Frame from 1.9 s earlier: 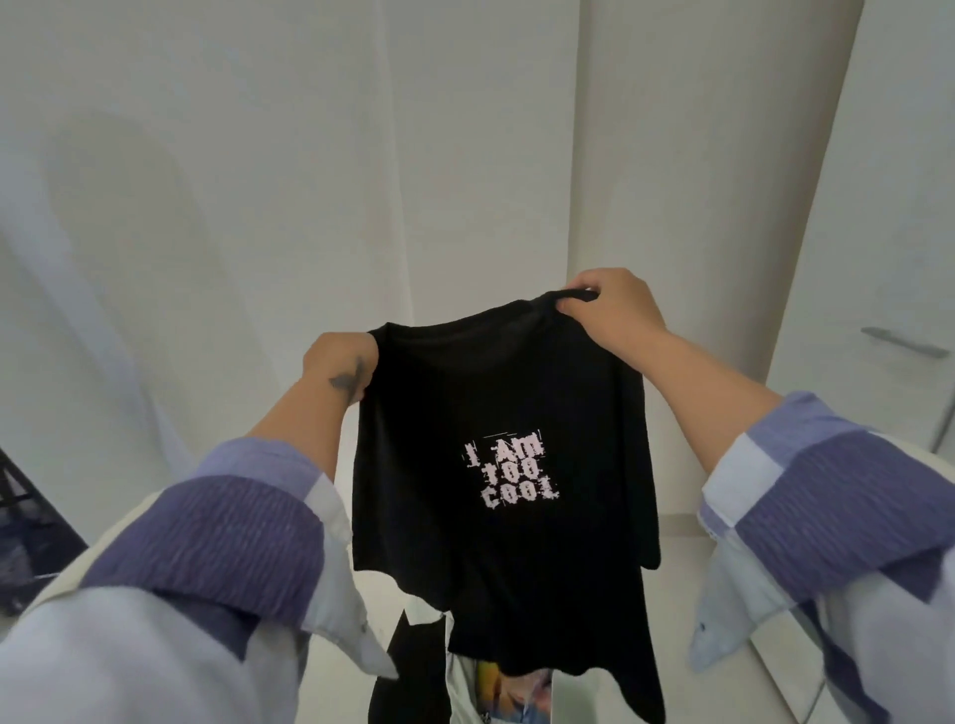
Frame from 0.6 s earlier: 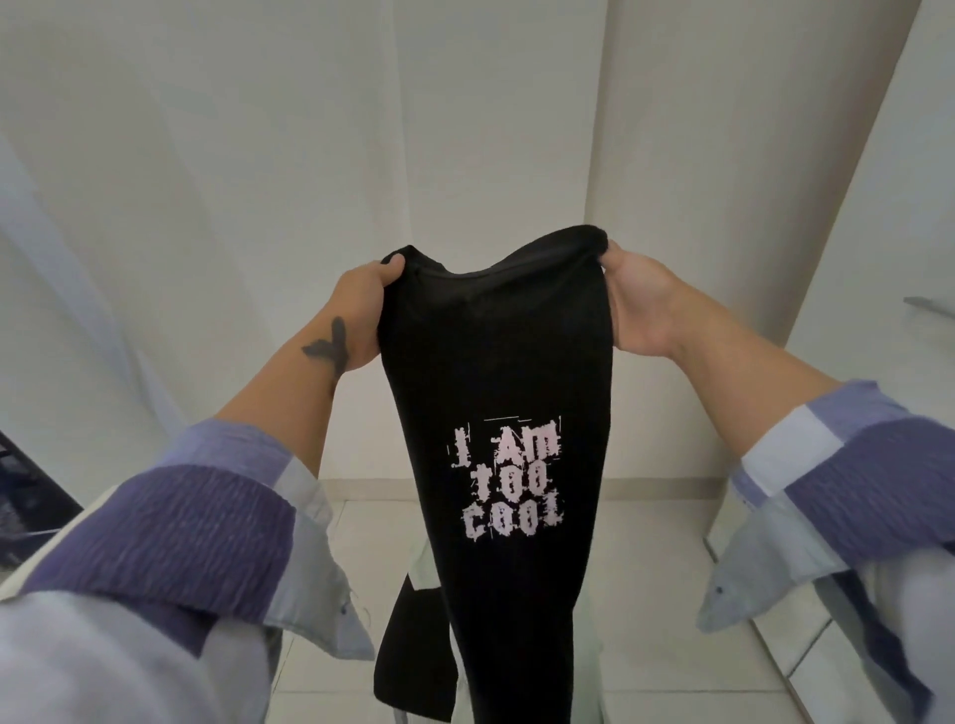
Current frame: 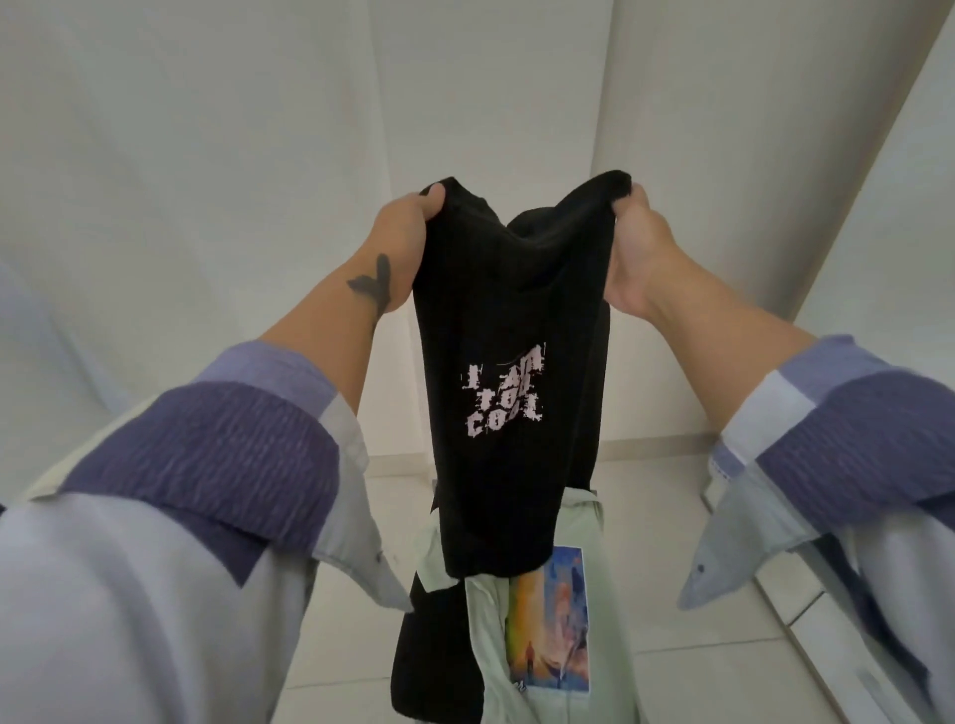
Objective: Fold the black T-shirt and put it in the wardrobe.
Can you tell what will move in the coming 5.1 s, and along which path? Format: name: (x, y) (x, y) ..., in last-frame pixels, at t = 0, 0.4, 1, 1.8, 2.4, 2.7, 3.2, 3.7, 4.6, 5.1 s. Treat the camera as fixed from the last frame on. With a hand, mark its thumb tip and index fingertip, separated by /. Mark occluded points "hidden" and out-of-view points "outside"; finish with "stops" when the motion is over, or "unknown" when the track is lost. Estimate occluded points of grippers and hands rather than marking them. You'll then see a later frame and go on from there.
black printed T-shirt: (507, 381) (528, 480) (574, 716) (529, 638) (531, 629) (531, 633) (540, 610) (595, 463) outside hidden
left hand: (442, 197)/(458, 213) (472, 372)/(488, 389) (492, 641)/(484, 643) (469, 539)/(458, 536) (463, 542)/(453, 541) (461, 547)/(453, 542) (480, 532)/(472, 523) (505, 470)/(485, 469) outside outside
right hand: (607, 201)/(579, 196) (601, 373)/(581, 360) (665, 652)/(643, 642) (576, 529)/(572, 531) (522, 535)/(522, 521) (495, 551)/(502, 543) (517, 534)/(522, 525) (604, 375)/(606, 363) unknown

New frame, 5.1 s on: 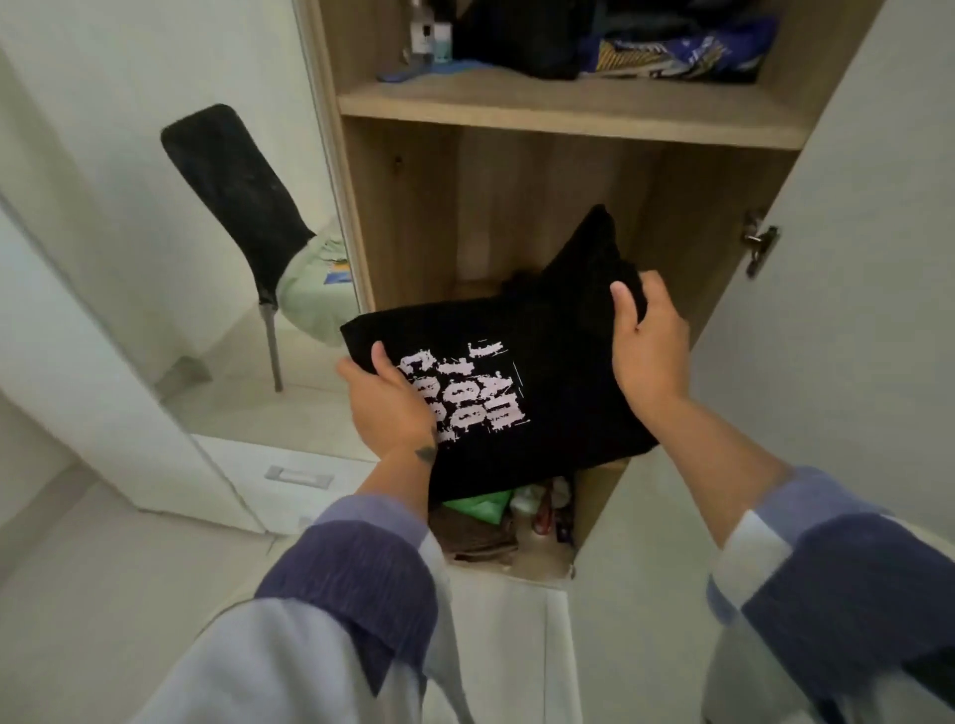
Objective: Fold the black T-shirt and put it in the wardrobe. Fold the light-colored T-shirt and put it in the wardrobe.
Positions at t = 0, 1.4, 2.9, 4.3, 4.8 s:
black printed T-shirt: (515, 381) (512, 405) hidden hidden hidden
left hand: (368, 346)/(363, 365) (474, 382)/(462, 364) outside outside unknown
right hand: (623, 278)/(622, 278) (548, 395)/(565, 377) outside outside outside

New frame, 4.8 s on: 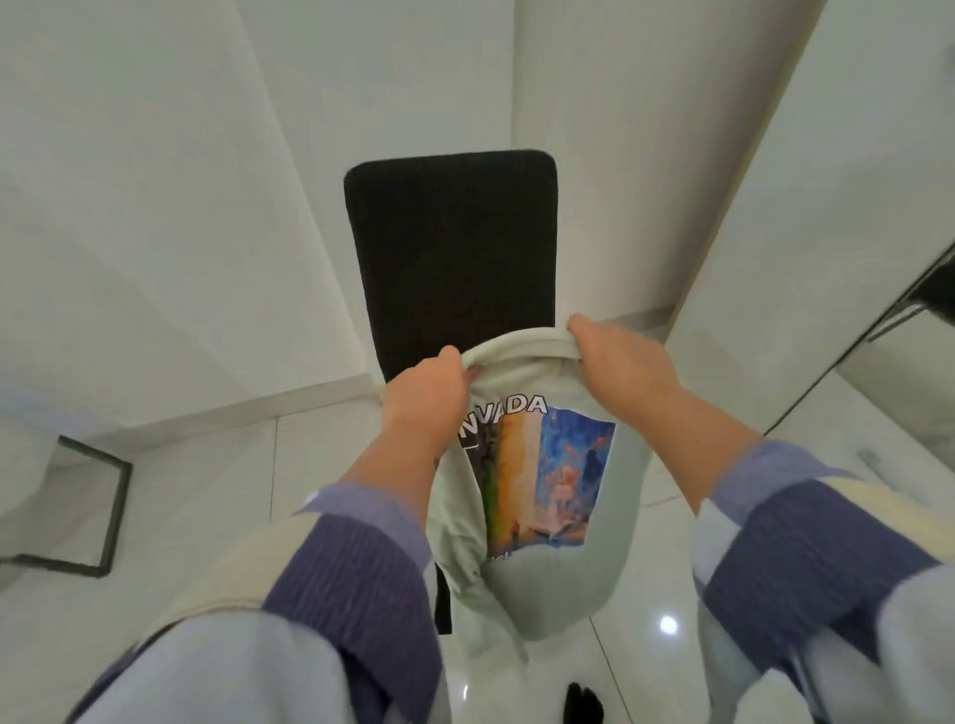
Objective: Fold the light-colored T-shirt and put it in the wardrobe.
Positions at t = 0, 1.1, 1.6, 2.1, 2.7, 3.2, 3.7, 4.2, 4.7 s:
light green Nevada T-shirt: (530, 478) (556, 300) (545, 388) (499, 409) (454, 367) (452, 371) (413, 212) (508, 502) (518, 610)
left hand: (472, 357)/(450, 372) outside (252, 38)/(259, 47) outside outside (272, 19)/outside outside (429, 422)/(455, 419) (454, 575)/(488, 578)
right hand: (589, 347)/(577, 332) outside outside (693, 86)/(698, 63) outside outside outside (593, 353)/(562, 358) (601, 543)/(580, 542)

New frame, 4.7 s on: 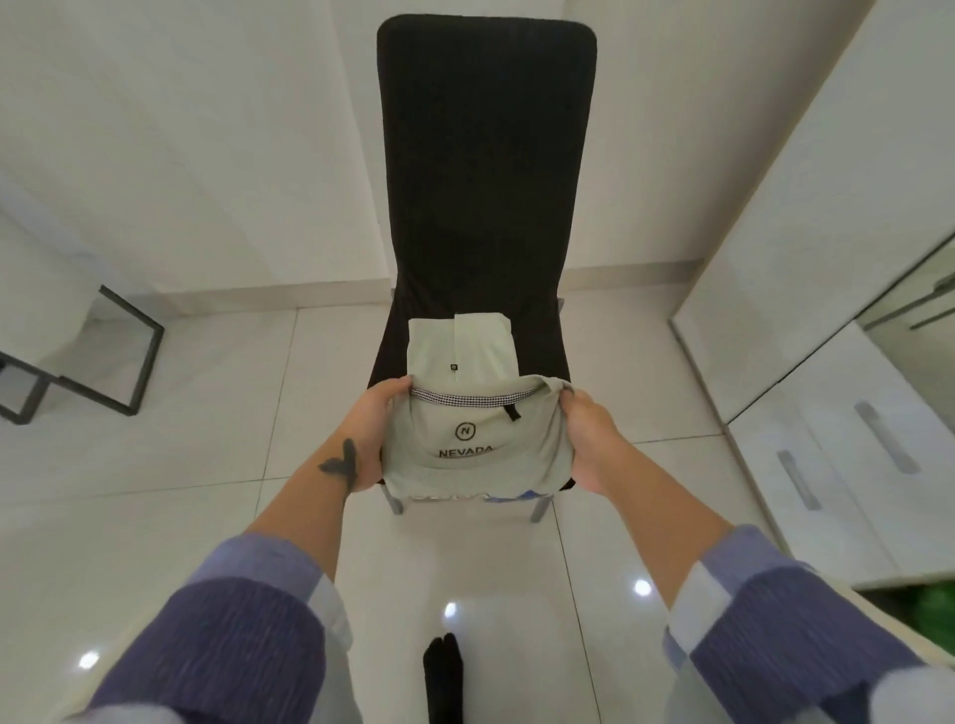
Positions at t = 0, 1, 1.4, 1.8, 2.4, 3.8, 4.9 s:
light green Nevada T-shirt: (472, 433) (467, 406) (464, 399) (467, 405) (469, 323) hidden outside
left hand: (415, 381)/(447, 394) (414, 319)/(407, 329) (410, 317)/(406, 325) (412, 318)/(405, 323) (406, 255)/(414, 274) outside outside
right hand: (560, 392)/(542, 392) (511, 319)/(515, 324) (448, 321)/(449, 308) (433, 334)/(445, 329) (435, 250)/(447, 254) unknown

